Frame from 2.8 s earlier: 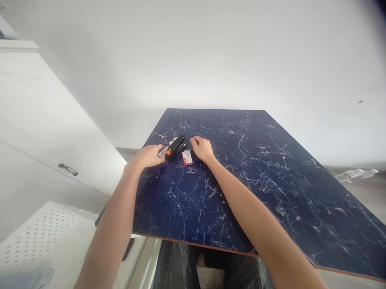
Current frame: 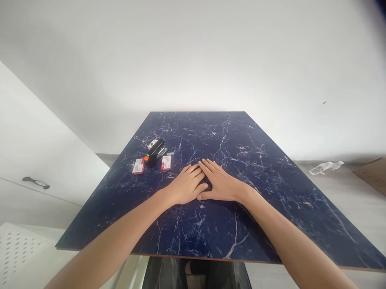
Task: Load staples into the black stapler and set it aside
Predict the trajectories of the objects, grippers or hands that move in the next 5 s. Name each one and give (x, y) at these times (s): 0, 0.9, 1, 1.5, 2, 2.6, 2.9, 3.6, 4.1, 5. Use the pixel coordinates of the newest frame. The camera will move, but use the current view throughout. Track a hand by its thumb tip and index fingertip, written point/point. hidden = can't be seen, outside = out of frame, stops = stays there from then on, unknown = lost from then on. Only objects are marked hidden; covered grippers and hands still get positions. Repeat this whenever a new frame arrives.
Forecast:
black stapler with orange button: (155, 153) (155, 153) (155, 153) (156, 150) (188, 169) (189, 167) stops
red and white staple box: (166, 162) (166, 162) (166, 162) (166, 162) (184, 185) stops
small white box with black and red print: (153, 144) (153, 144) (153, 144) (153, 142) (192, 160) stops
silver strip of staples: (170, 153) (170, 153) (170, 153) (170, 153) (197, 181) (199, 182) (199, 182) (214, 154) (221, 149) (223, 153)
left hand: (207, 184)/(212, 173) (207, 183)/(211, 178) (203, 177)/(207, 174) (157, 158)/(156, 147) (186, 176)/(192, 164) (186, 171)/(186, 153) (186, 170)/(187, 158) stops
right hand: (199, 196)/(199, 161) (198, 196)/(198, 162) (199, 194)/(198, 161) (200, 191)/(197, 164) (202, 178)/(199, 161) (201, 171)/(202, 172) (214, 169)/(212, 168) (216, 156)/(214, 161) (222, 148)/(218, 153) (220, 155)/(219, 154)

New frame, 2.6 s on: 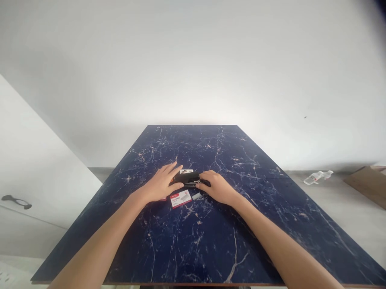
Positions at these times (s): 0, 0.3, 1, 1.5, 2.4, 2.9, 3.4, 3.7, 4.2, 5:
silver strip of staples: (196, 196) (196, 196) (210, 166) (216, 162) (219, 165) (213, 172) (207, 181) (207, 180) (203, 182) hidden
left hand: (183, 184)/(183, 165) (183, 183)/(184, 170) (183, 183)/(185, 171) (183, 183)/(185, 171) (183, 183)/(185, 171) (183, 183)/(185, 171) (184, 183)/(186, 171) (181, 186)/(184, 171) (174, 188)/(179, 171) (174, 189)/(180, 172)
right hand: (198, 183)/(199, 184) (211, 181)/(209, 180) (212, 168)/(210, 173) (217, 161)/(214, 165) (216, 167)/(215, 166) (209, 175)/(211, 172) (205, 183)/(204, 181) (210, 186)/(209, 179) (212, 189)/(213, 190) (201, 200)/(204, 200)

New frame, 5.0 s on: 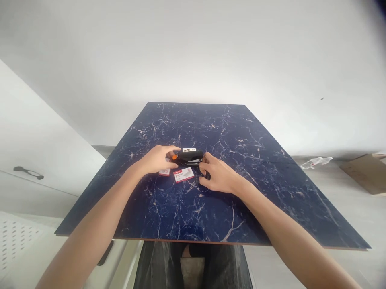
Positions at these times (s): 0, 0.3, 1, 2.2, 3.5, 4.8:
black stapler with orange button: (188, 157) (188, 157) (204, 159) stops
red and white staple box: (184, 174) (184, 174) (194, 179) (186, 168) (193, 166) (192, 168)
red and white staple box: (165, 171) (165, 171) (165, 171) (191, 174) hidden hidden
left hand: (176, 166)/(182, 150) (177, 166)/(182, 151) (202, 183)/(206, 157) (181, 176)/(194, 157) (195, 178)/(200, 150) (180, 155)/(188, 150)
right hand: (202, 177)/(206, 176) (202, 178)/(205, 176) (211, 154)/(209, 155) (201, 161)/(203, 144) (200, 162)/(203, 153) (199, 163)/(202, 154)

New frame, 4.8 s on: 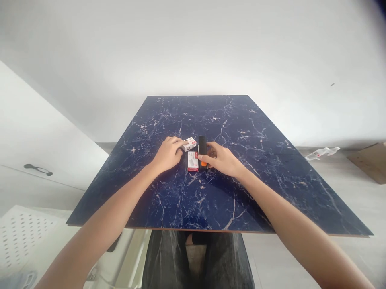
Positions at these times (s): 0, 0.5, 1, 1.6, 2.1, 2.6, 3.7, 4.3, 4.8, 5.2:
black stapler with orange button: (203, 151) (202, 150) (202, 148) (217, 140) (292, 126) hidden (285, 138) stops
red and white staple box: (193, 161) (193, 161) (192, 161) (206, 153) (274, 136) hidden (272, 144) stops
small white box with black and red print: (189, 144) (192, 145) (192, 147) (205, 140) (274, 128) hidden (267, 133) stops
left hand: (181, 149)/(189, 143) (188, 157)/(194, 143) (192, 172)/(192, 136) (208, 164)/(203, 128) (275, 149)/(276, 116) (231, 148)/(231, 132) (206, 163)/(211, 162) (206, 162)/(211, 158) (205, 162)/(209, 160) (203, 158)/(207, 159)
right hand: (199, 156)/(202, 147) (199, 156)/(202, 147) (199, 158)/(201, 151) (214, 150)/(216, 147) (289, 132)/(287, 132) (282, 124)/(291, 112) (196, 176)/(192, 147) (198, 173)/(192, 146) (198, 172)/(192, 147) (196, 169)/(191, 146)

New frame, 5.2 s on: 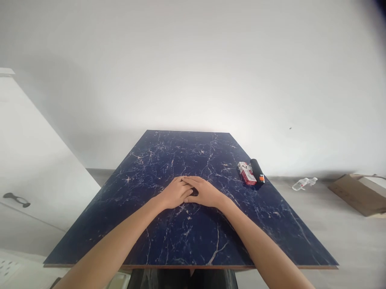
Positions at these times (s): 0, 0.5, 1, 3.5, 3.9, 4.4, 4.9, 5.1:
black stapler with orange button: (257, 172) (257, 172) (257, 172) (148, 165) (159, 166) (152, 163) (152, 166) (152, 167)
left hand: (191, 188)/(195, 190) (187, 184)/(191, 186) (193, 190)/(196, 181) (145, 171)/(146, 165) (146, 169)/(156, 167) (151, 168)/(146, 162) (150, 172)/(148, 163) (151, 172)/(149, 163)
right hand: (185, 199)/(181, 177) (187, 190)/(180, 177) (207, 176)/(198, 167) (166, 159)/(168, 155) (170, 158)/(167, 158) (165, 164)/(162, 162) (163, 167)/(159, 165) (163, 168)/(159, 167)

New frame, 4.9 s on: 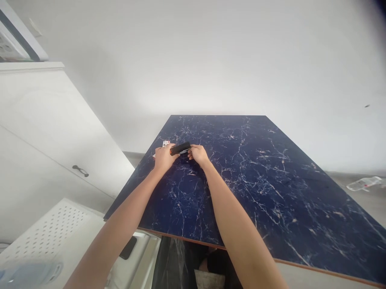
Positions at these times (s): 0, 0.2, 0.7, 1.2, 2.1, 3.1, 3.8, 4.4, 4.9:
red and white staple box: hidden hidden hidden (159, 145) (165, 161) stops
left hand: (178, 154)/(176, 146) (179, 154)/(177, 146) (167, 150)/(167, 142) (161, 147)/(158, 141) (164, 157)/(167, 148) (227, 183)/(230, 167) (224, 176)/(227, 167) (221, 173)/(225, 171) (226, 182)/(230, 177)
right hand: (190, 150)/(186, 148) (190, 151)/(186, 150) (188, 152)/(185, 150) (190, 152)/(186, 149) (198, 146)/(196, 144) (220, 192)/(220, 160) (218, 182)/(219, 160) (219, 179)/(215, 165) (219, 190)/(216, 163)

